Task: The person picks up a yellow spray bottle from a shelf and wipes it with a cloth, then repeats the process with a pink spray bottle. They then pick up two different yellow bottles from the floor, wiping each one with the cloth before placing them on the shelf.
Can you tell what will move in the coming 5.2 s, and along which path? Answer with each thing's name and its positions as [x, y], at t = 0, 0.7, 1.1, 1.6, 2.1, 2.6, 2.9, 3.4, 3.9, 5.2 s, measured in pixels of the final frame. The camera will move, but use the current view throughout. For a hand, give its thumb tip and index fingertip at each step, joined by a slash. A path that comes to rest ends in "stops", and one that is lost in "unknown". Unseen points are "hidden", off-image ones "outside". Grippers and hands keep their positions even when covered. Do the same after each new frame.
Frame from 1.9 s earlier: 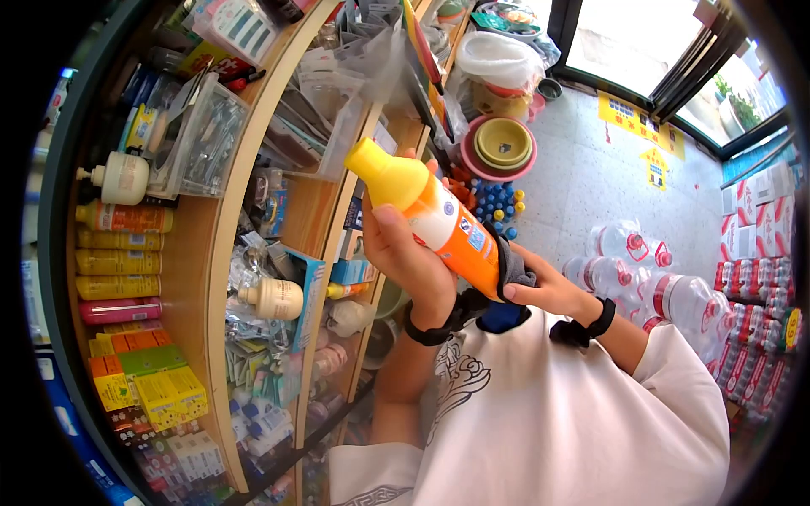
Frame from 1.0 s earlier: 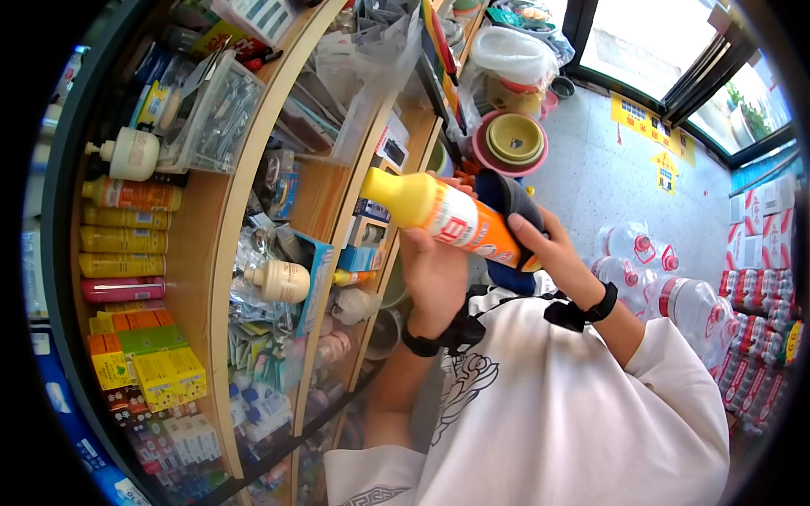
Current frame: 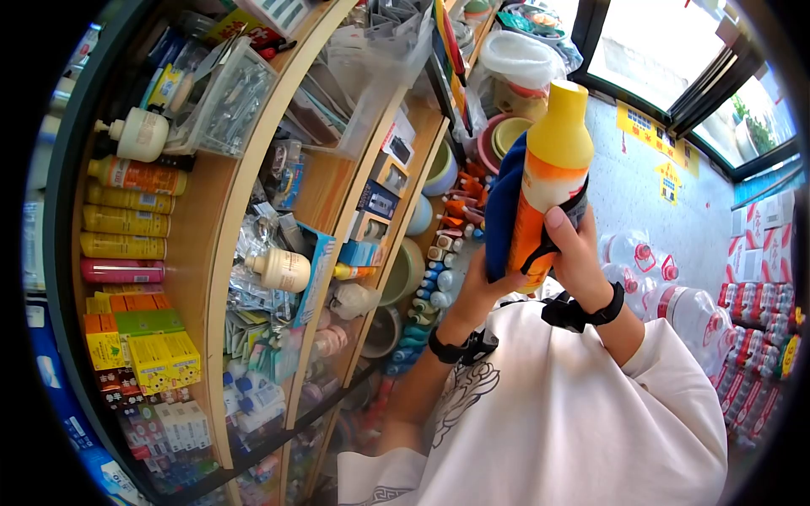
orange spray can with yellow cap: [552, 181] [545, 185] [551, 167] [554, 153] [488, 175] [464, 190] [492, 207] [449, 219] [500, 274] [154, 238]
blue and gray cloth: [513, 209] [510, 182] [510, 148] [493, 192] [516, 231] [511, 264] [512, 174] [513, 234] [481, 207] [526, 275]
left hand: [529, 275]/[524, 241] [534, 263]/[503, 205] [547, 246]/[513, 202] [529, 234]/[491, 195] [453, 206]/[455, 132] [450, 170]/[449, 129] [539, 218]/[479, 172] [459, 231]/[390, 153] [535, 318]/[498, 264] [107, 208]/[117, 203]
right hand: [544, 206]/[542, 165] [505, 209]/[542, 155] [515, 168]/[542, 105] [495, 200]/[517, 154] [494, 250]/[495, 169] [483, 275]/[492, 209] [489, 239]/[512, 185] [487, 285]/[509, 207] [517, 183]/[492, 200] [517, 203]/[508, 208]

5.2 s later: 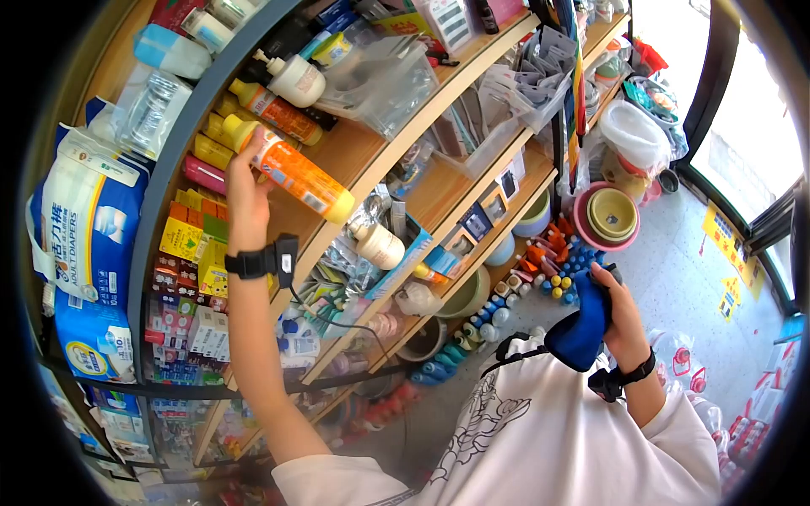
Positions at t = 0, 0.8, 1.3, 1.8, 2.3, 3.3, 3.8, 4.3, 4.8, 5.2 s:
orange spray can with yellow cap: [291, 171] [263, 138] stops
blue and gray cloth: [582, 323] [590, 314] [589, 310] [586, 311] [612, 304] [635, 331] [616, 327] stops
left hand: [257, 127]/[264, 127] [246, 106]/[239, 112] [249, 105]/[242, 110] [254, 119]/[250, 119] [252, 137]/[252, 132] [566, 303]/[554, 301] [568, 295]/[557, 291] [561, 295]/[553, 295] [566, 290]/[558, 293] [601, 289]/[595, 284]
right hand: [596, 262]/[587, 264] [609, 257]/[600, 259] [606, 254]/[600, 262] [603, 258]/[595, 264] [642, 262]/[631, 263] [637, 328]/[639, 330] [618, 324]/[618, 328] stops

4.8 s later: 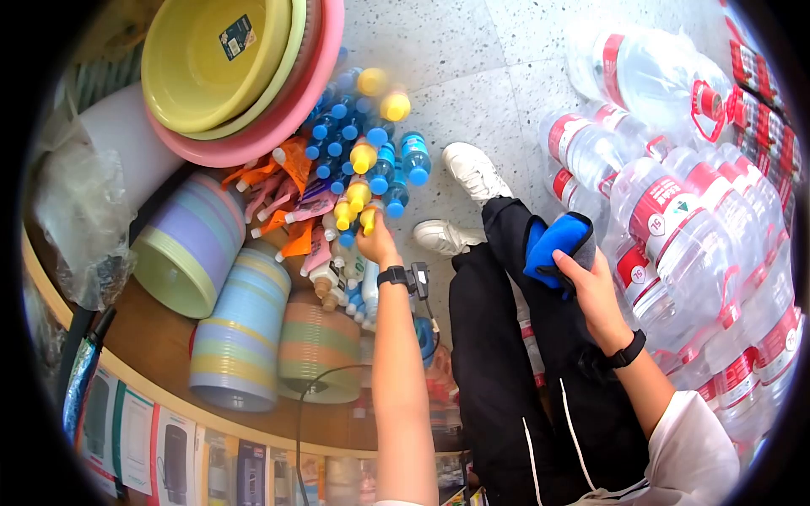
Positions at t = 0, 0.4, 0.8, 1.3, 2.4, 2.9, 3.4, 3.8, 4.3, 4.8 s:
orange spray can with yellow cap: [395, 105] [395, 105] [395, 105] [395, 97] outside hidden hidden hidden hidden hidden
blue and gray cloth: [559, 250] [576, 237] [602, 224] [602, 219] outside hidden hidden hidden hidden hidden
left hand: [376, 205]/[374, 214] [426, 179]/[400, 181] [420, 115]/[384, 100] [421, 102]/[392, 93] outside unknown
right hand: [559, 250]/[558, 238] [578, 238]/[573, 226] [609, 223]/[603, 215] [606, 217]/[599, 211] unknown

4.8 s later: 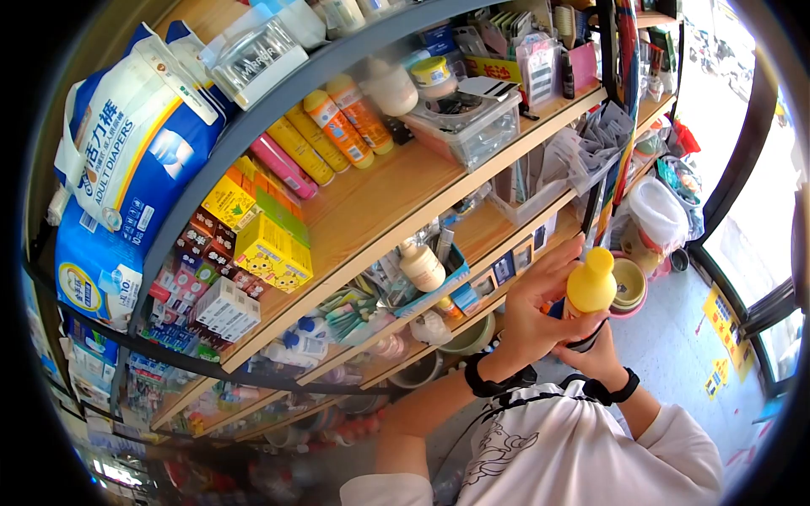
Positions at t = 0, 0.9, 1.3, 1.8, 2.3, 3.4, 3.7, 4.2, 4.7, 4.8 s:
orange spray can with yellow cap: [587, 293] [578, 316] [556, 295] [563, 311] [566, 297] [565, 302] [584, 308] [566, 316] [538, 279] [512, 263]
blue and gray cloth: [576, 331] [545, 321] [546, 373] [563, 361] [577, 336] [583, 330] [601, 333] [585, 337] [556, 354] [558, 358]
left hand: [595, 313]/[587, 252] [580, 334]/[576, 288] [563, 297]/[554, 244] [584, 329]/[576, 271] [590, 316]/[562, 274] [555, 321]/[549, 282] [567, 331]/[562, 300] [581, 341]/[571, 280] [544, 293]/[537, 235] [502, 260]/[504, 211]
right hand: [553, 351]/[563, 307] [552, 367]/[555, 299] [582, 353]/[541, 318] [588, 295]/[565, 300] [590, 293]/[564, 293] [547, 348]/[580, 297] [554, 353]/[578, 304] [543, 361]/[566, 308] [576, 333]/[565, 319] [557, 340]/[550, 338]

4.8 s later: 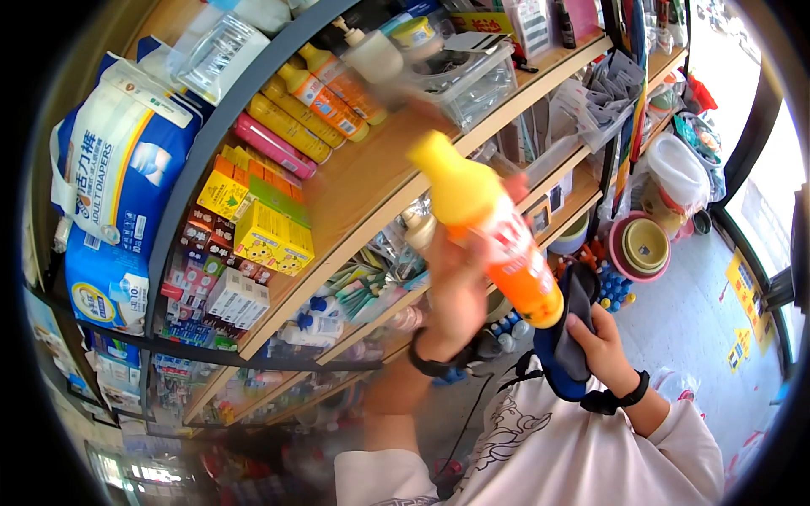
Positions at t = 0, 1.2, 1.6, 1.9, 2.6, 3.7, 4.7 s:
orange spray can with yellow cap: [496, 234] [305, 130] [309, 122] stops
orange spray can with yellow cap: hidden hidden hidden hidden hidden [640, 299] [660, 309]
blue and gray cloth: [570, 335] [618, 321] [619, 317] [609, 314] [662, 303] [655, 355] [675, 335]
left hand: [480, 233]/[490, 173] [303, 91]/[294, 104] [304, 92]/[293, 101] [304, 100]/[291, 102] [314, 154]/[318, 143] [642, 304]/[635, 292] [655, 317]/[658, 301]
right hand: [568, 315]/[562, 312] [624, 292]/[614, 286] [625, 290]/[616, 285] [615, 287]/[608, 282] [678, 282]/[671, 279] [658, 356]/[657, 356] [674, 339]/[681, 338]

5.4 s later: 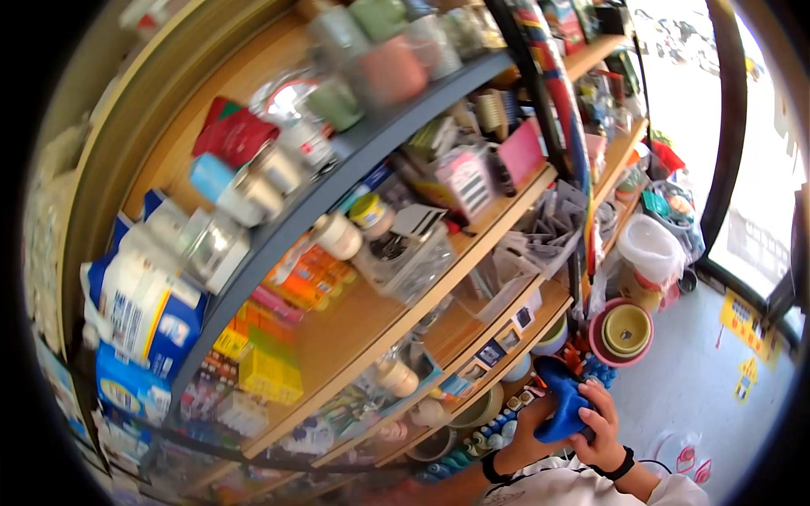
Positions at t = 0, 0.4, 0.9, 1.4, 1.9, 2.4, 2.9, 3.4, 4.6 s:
orange spray can with yellow cap: [592, 412] [518, 432] [478, 436] [480, 428] [506, 418] [530, 414] [522, 423] [493, 444] [454, 445]
blue and gray cloth: [561, 400] [543, 411] [543, 421] [499, 472] [521, 447] [550, 426] [547, 411] [518, 443] [500, 444]
left hand: [579, 428]/[569, 394] [527, 455]/[484, 422] [488, 443]/[455, 394] [493, 435]/[463, 388] [517, 435]/[489, 389] [542, 433]/[535, 392] [536, 446]/[528, 406] [495, 463]/[487, 418] [468, 459]/[452, 416]
right hand: [570, 431]/[580, 405] [553, 425]/[544, 402] [557, 429]/[551, 410] [514, 445]/[531, 432] [537, 429]/[533, 409] [527, 435]/[550, 413] [512, 433]/[545, 402] [499, 463]/[517, 425] [504, 425]/[487, 429]

